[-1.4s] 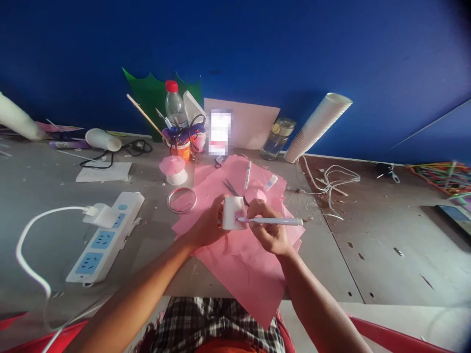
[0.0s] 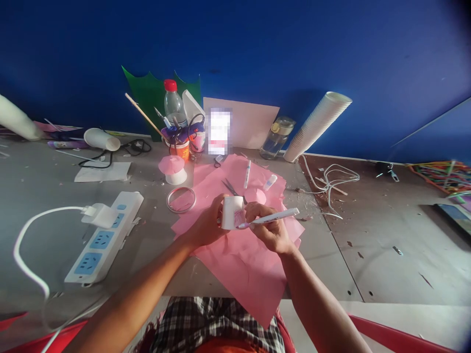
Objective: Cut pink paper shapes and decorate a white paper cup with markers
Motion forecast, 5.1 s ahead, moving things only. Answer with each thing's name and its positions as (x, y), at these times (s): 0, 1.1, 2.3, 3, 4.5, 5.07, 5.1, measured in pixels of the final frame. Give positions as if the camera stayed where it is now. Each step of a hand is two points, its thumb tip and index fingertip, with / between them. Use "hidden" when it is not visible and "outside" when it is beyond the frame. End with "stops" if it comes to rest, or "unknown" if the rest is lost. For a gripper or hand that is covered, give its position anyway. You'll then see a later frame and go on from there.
right hand: (251, 222)/(251, 225) (250, 219)/(250, 222) (249, 215)/(249, 217) (248, 215)/(246, 216) stops

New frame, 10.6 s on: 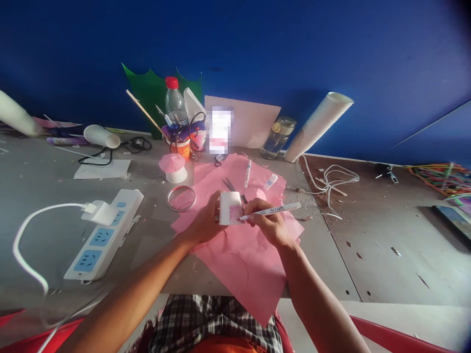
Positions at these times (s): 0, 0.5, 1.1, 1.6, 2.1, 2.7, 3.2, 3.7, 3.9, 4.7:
white marker with pink tip: (270, 211) (272, 208) (270, 209) (277, 206) (276, 207) (255, 223) (247, 234) (251, 233) (270, 219) (270, 206)
left hand: (233, 222)/(229, 196) (232, 222)/(229, 197) (233, 222)/(229, 195) (233, 221)/(230, 196) (233, 220)/(227, 194) (234, 214)/(225, 190) (230, 213)/(218, 184) (225, 212)/(218, 187) (221, 210)/(215, 185) (223, 211)/(225, 190)
right hand: (251, 215)/(249, 215) (252, 213)/(250, 214) (251, 214)/(249, 214) (257, 209)/(256, 209) (258, 202)/(253, 199) (244, 215)/(240, 202) (244, 219)/(227, 212) (242, 219)/(230, 212) (252, 213)/(246, 197) (251, 211)/(247, 216)

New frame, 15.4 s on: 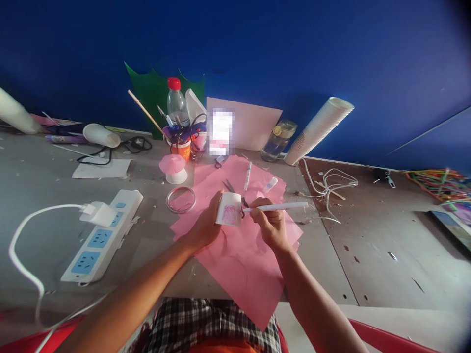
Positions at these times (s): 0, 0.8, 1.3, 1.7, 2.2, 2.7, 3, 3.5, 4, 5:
white marker with pink tip: (275, 207) (270, 206) (269, 207) (268, 211) (269, 210) (280, 207) (273, 212) (270, 214) (260, 214) (262, 222)
right hand: (252, 209)/(249, 211) (248, 210)/(244, 212) (247, 211)/(243, 214) (248, 210)/(244, 212) (248, 210)/(244, 213) (258, 208)/(254, 207) (258, 209)/(252, 209) (250, 212)/(249, 211) (243, 218)/(242, 215) (245, 223)/(243, 224)

